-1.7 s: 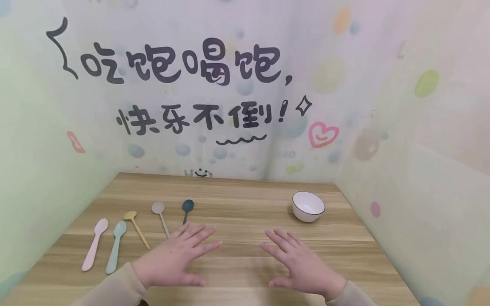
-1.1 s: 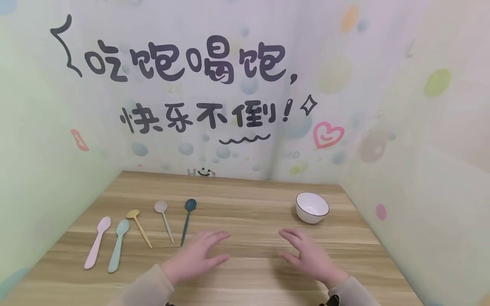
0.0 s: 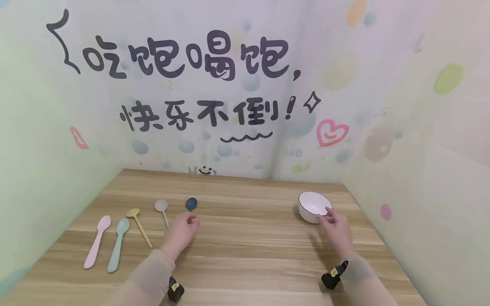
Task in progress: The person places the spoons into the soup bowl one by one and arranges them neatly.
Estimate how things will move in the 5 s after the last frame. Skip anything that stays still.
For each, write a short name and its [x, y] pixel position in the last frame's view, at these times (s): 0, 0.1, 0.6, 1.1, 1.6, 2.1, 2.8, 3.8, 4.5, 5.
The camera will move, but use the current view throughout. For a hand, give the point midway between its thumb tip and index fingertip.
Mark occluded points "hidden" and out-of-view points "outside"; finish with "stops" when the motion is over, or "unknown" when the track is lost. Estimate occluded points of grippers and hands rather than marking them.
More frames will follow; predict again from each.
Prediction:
white soup bowl with dark rim: [315, 207] [315, 207] [315, 207] [315, 208] [315, 208] [305, 209] [289, 214] [271, 221] [250, 234] [243, 239]
left hand: [197, 218] [194, 218] [189, 220] [188, 220] [187, 225] [187, 224] unknown
right hand: [321, 211] [323, 210] [326, 207] [322, 208] [321, 208] [311, 210] [296, 214] [278, 221] [259, 232] [253, 236]

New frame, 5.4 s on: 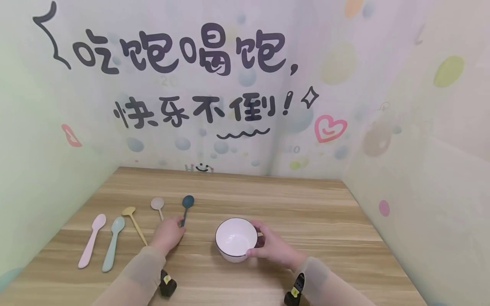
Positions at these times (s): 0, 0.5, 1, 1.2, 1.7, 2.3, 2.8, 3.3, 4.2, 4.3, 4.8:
dark teal spoon: [185, 216] [185, 216] [196, 216] [198, 217] [198, 216] [201, 216] [202, 214] [211, 222] [218, 228] [219, 228] [223, 225]
left hand: [184, 222] [186, 225] [190, 224] [192, 224] [193, 223] [193, 221] [193, 219] [199, 226] [207, 226] [208, 226] [214, 221]

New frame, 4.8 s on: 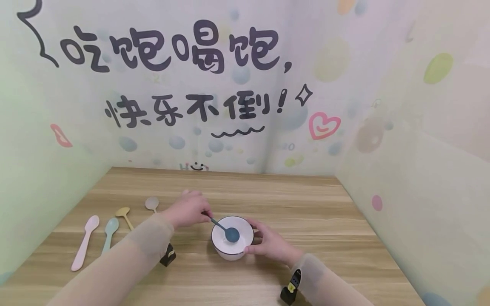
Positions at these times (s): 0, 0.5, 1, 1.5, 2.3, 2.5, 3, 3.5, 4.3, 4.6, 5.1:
dark teal spoon: [219, 224] [223, 226] stops
beige-gray spoon: [155, 211] [155, 211] [155, 211] [155, 211] [155, 211] [155, 211] [155, 211] [155, 211] [155, 211] [155, 211] [156, 221]
left hand: [210, 221] [217, 220] [220, 218] [221, 216] [214, 206] [208, 201] [186, 199] [172, 203] [156, 210] [154, 213] [159, 224]

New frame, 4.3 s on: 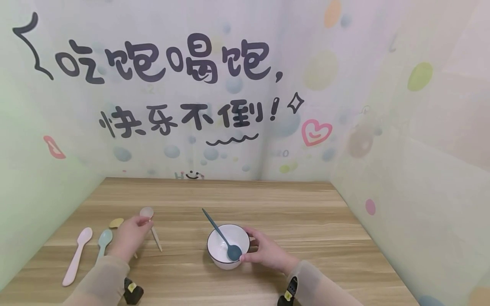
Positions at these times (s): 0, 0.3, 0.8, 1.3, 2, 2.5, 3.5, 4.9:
beige-gray spoon: [152, 227] [152, 227] [152, 227] [159, 225] [175, 225] [173, 226] [175, 225] [178, 227]
left hand: [151, 219] [150, 221] [154, 232] [160, 230] [171, 232] [168, 236] stops

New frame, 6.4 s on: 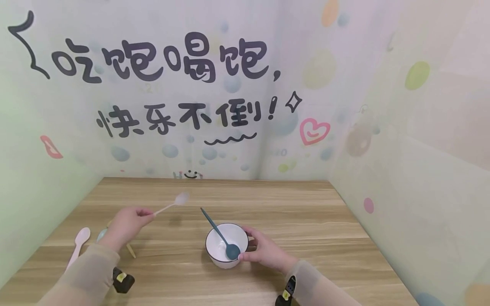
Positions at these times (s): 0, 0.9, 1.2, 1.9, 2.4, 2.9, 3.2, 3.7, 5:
beige-gray spoon: [166, 207] [188, 210] [195, 213] [204, 223] [209, 230] [210, 233] [212, 236] [215, 238] [218, 239]
left hand: [155, 216] [175, 217] [180, 218] [190, 224] [195, 229] [199, 231] [200, 232] [203, 233] [211, 232]

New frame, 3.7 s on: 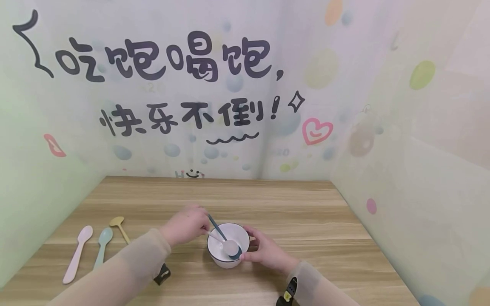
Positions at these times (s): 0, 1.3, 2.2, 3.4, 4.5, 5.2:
left hand: [205, 233] [213, 232] [214, 225] [183, 215] [161, 219] [151, 220]

